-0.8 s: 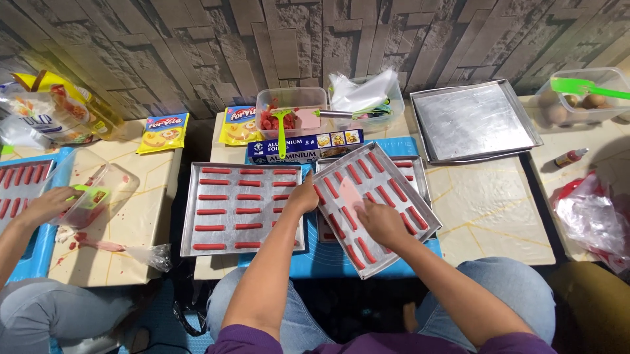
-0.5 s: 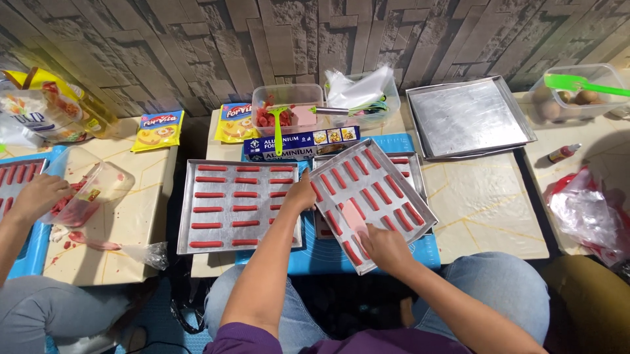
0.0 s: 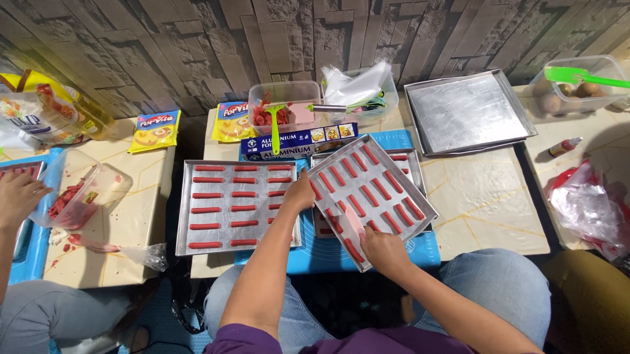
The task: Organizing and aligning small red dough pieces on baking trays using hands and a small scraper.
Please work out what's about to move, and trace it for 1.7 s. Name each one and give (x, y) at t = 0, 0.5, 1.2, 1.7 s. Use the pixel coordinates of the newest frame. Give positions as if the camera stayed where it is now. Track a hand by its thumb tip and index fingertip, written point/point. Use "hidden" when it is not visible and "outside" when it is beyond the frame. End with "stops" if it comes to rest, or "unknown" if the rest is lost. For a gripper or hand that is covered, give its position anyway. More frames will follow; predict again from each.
pink plastic dough scraper: (354, 220) (356, 211) (352, 207) (349, 221)
right hand: (360, 237)/(366, 235) (365, 229)/(370, 225) (358, 220)/(362, 222) (355, 238)/(364, 234)

